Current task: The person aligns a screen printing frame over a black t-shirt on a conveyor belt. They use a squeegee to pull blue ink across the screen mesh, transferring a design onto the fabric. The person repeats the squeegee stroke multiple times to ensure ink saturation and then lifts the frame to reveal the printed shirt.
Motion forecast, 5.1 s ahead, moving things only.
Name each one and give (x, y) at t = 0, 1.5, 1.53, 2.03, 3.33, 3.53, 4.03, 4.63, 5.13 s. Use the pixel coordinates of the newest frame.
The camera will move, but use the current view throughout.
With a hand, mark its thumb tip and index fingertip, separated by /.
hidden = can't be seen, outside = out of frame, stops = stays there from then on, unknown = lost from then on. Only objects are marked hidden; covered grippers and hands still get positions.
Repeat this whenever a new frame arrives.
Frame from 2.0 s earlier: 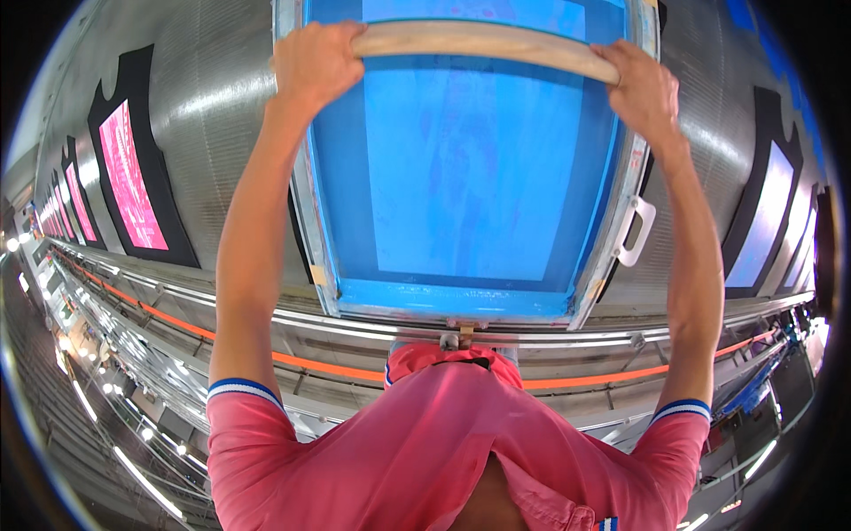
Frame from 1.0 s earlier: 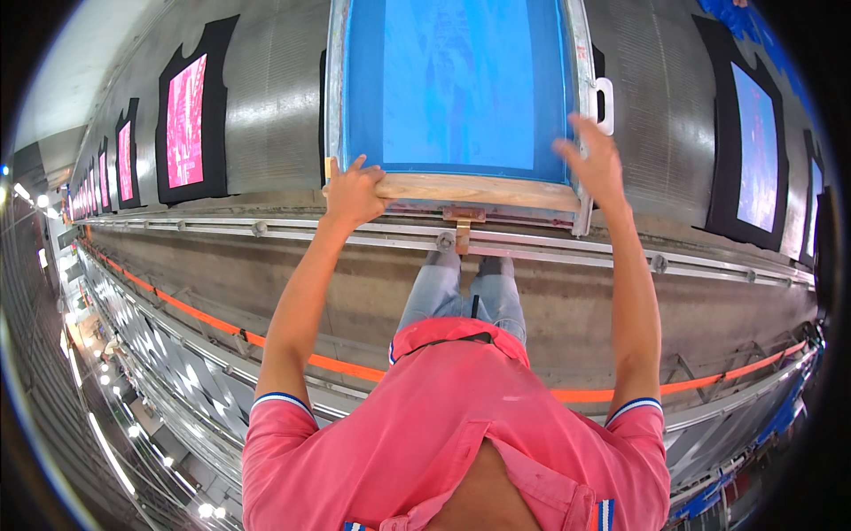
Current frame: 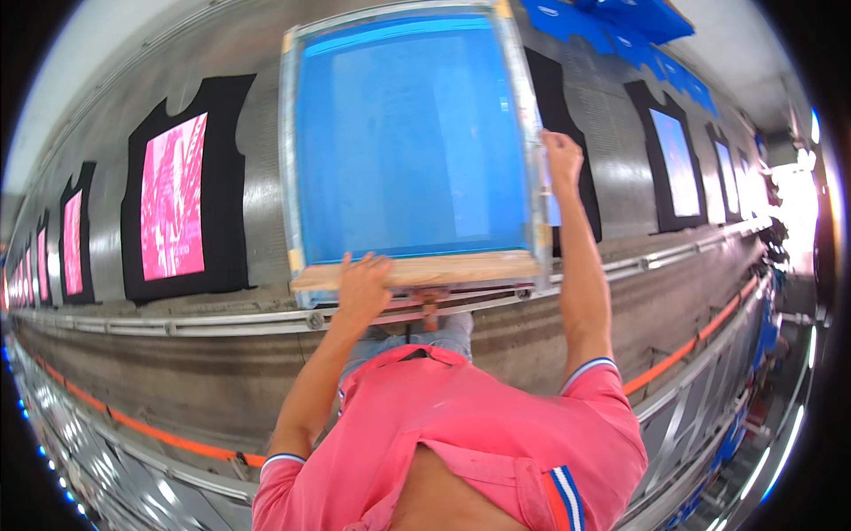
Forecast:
wooden squeegee: (415, 272) (227, 285) (226, 284) (202, 284) (187, 280) (186, 280) (182, 281) (173, 282) (170, 283)
screen printing frame with blue mesh: (410, 143) (226, 167) (226, 167) (206, 179) (192, 191) stops
left hand: (381, 287)/(389, 262) (201, 294)/(199, 280) (200, 294)/(198, 280) (181, 292)/(180, 280) (183, 282)/(184, 273) (183, 282)/(185, 273) (192, 284)/(192, 272) (179, 289)/(173, 277) (172, 288)/(167, 285)
right hand: (545, 133)/(551, 137) (295, 169)/(307, 167) (294, 170)/(306, 168) (264, 176)/(277, 171) (236, 181)/(248, 177) (239, 180)/(250, 177) (243, 184)/(251, 177) (355, 218)/(366, 205) (348, 221)/(360, 203)

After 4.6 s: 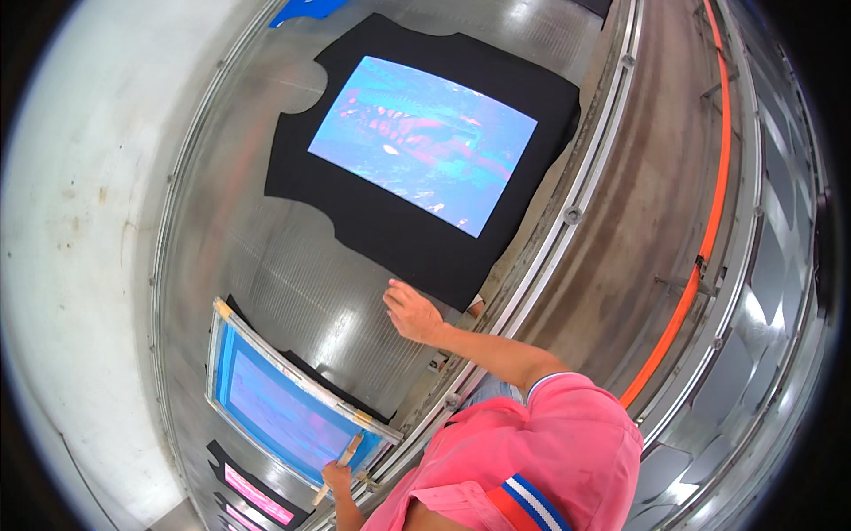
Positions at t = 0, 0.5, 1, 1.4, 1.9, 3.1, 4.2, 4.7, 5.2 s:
wooden squeegee: (340, 467) (340, 470) (346, 482) (342, 478) (340, 486) (346, 476) (349, 455) stops
left hand: (349, 467)/(338, 465) (344, 471)/(339, 473) (355, 478)/(349, 476) (352, 476)/(348, 475) (353, 478)/(349, 478) (351, 474)/(346, 470) (350, 469)/(338, 459) (338, 480)/(333, 472) (334, 479)/(332, 471)
right hand: (390, 315)/(385, 299) (389, 323)/(380, 303) (393, 334)/(385, 312) (395, 335)/(386, 312) (397, 332)/(386, 310) (397, 323)/(387, 302) (311, 354)/(312, 335) (344, 437)/(336, 424) (368, 434)/(362, 427)

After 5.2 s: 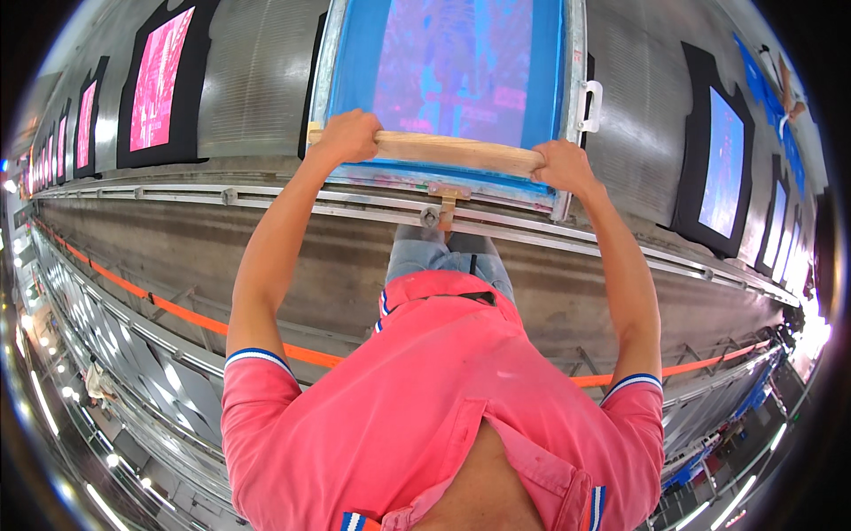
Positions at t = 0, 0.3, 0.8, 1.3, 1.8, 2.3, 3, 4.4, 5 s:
wooden squeegee: (441, 150) (445, 149) (459, 110) outside outside (454, 26) (435, 172) outside (447, 150)
left hand: (365, 149)/(374, 140) (367, 152)/(377, 139) (369, 112)/(378, 102) outside outside (367, 18)/(376, 11) (343, 168)/(359, 150) outside (346, 145)/(364, 126)
right hand: (537, 176)/(534, 163) (537, 179)/(530, 161) (559, 134)/(554, 118) outside outside (554, 45)/(541, 34) (535, 195)/(524, 173) (554, 3)/outside (542, 170)/(531, 149)

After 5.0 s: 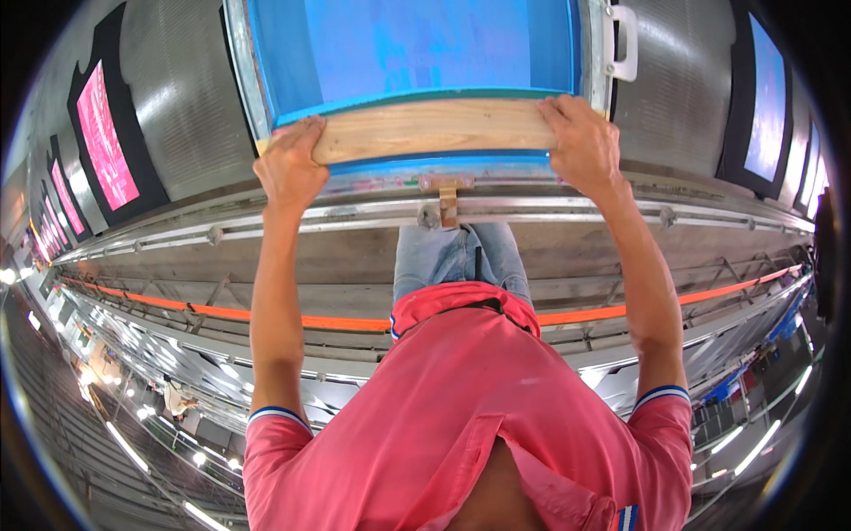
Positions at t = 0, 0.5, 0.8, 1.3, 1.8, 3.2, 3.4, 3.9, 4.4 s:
wooden squeegee: (432, 129) (431, 142) (431, 152) (387, 153) (196, 182) (146, 203) (148, 209) (144, 194) (133, 205)
screen printing frame with blue mesh: (419, 46) (419, 46) outside outside (172, 59) (119, 126) (119, 129) (114, 148) (114, 148)
left hand: (307, 150)/(321, 121) (338, 172)/(331, 143) (377, 166)/(383, 132) (342, 169)/(351, 147) (172, 200)/(173, 186) (137, 212)/(139, 201) (138, 217)/(139, 205) (128, 214)/(127, 203) (121, 216)/(124, 207)
right hand: (562, 134)/(544, 107) (573, 85)/(593, 44) (607, 1)/outside outside outside (158, 91)/(168, 84) (161, 89)/(170, 82) (132, 164)/(146, 141) (152, 198)/(154, 191)

